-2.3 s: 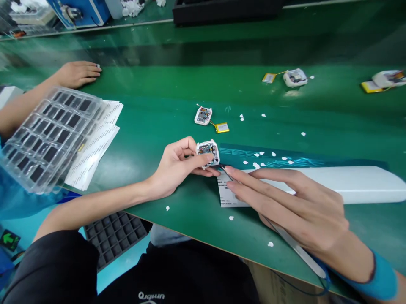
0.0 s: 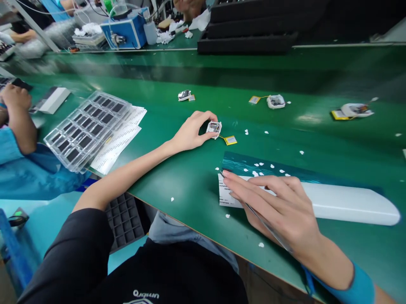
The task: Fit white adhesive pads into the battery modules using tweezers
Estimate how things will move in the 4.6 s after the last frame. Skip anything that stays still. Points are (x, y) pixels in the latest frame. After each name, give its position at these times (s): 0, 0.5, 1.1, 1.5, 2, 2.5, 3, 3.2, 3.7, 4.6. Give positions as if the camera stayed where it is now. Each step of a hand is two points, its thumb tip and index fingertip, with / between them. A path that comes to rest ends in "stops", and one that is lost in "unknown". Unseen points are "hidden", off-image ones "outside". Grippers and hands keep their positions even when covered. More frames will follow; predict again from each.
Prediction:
white module with yellow battery: (214, 129) (222, 144) (229, 174) (231, 174) (223, 173) (224, 171) (226, 175) (226, 175) (226, 180) (232, 194)
metal tweezers: (260, 217) (297, 202) (260, 195) (261, 201) (269, 185) (268, 186) (254, 202) (248, 203) (268, 180) (265, 177)
left hand: (216, 135)/(217, 126) (236, 144)/(228, 146) (236, 172)/(244, 172) (230, 177)/(245, 173) (237, 176)/(238, 180) (235, 171)/(237, 175) (231, 174)/(232, 172) (233, 178)/(234, 174) (234, 185)/(233, 182) (225, 199)/(226, 200)
right hand: (238, 183)/(221, 173) (261, 181)/(242, 176) (244, 177)/(240, 173) (248, 181)/(229, 179) (248, 176)/(239, 175) (260, 172)/(243, 160) (256, 189)/(237, 171) (247, 190)/(233, 168) (238, 178)/(235, 180) (239, 176)/(243, 202)

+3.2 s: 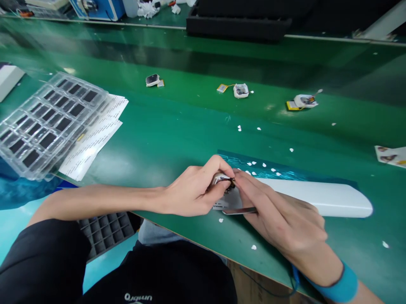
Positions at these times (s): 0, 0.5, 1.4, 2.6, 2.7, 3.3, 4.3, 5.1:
white module with yellow battery: (223, 182) (221, 188) (224, 199) (228, 179) (230, 184) (230, 186) (219, 155) (221, 172)
metal tweezers: (245, 211) (265, 185) (261, 180) (305, 167) (300, 172) (289, 173) (277, 171) (266, 189)
left hand: (228, 183)/(228, 178) (229, 190)/(228, 186) (219, 203)/(218, 203) (229, 193)/(239, 175) (232, 199)/(245, 180) (233, 199)/(249, 177) (223, 152)/(227, 152) (224, 172)/(227, 175)
right hand: (242, 193)/(230, 174) (233, 181)/(230, 183) (234, 180)/(236, 205) (282, 157)/(264, 176) (272, 160)/(255, 180) (259, 163)/(245, 177) (248, 164)/(241, 174) (237, 177)/(225, 178)

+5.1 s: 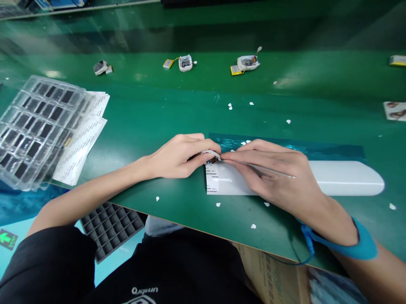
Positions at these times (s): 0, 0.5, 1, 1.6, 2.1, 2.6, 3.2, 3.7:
white module with yellow battery: (212, 156) (213, 157) (207, 140) (198, 118) (204, 139) (205, 142) (207, 141) (195, 116)
metal tweezers: (259, 167) (259, 167) (278, 161) (278, 190) (252, 200) (245, 200) (254, 190) (257, 184)
left hand: (215, 156)/(220, 159) (216, 157)/(221, 158) (212, 163)/(223, 170) (199, 121)/(202, 119) (214, 143)/(195, 145) (212, 146)/(194, 149) (214, 144)/(211, 131) (197, 122)/(192, 107)
right hand: (229, 159)/(216, 162) (229, 159)/(216, 161) (248, 148)/(235, 136) (247, 164)/(232, 145) (240, 180)/(217, 164) (234, 182)/(210, 165) (228, 168)/(212, 155) (230, 163)/(214, 149)

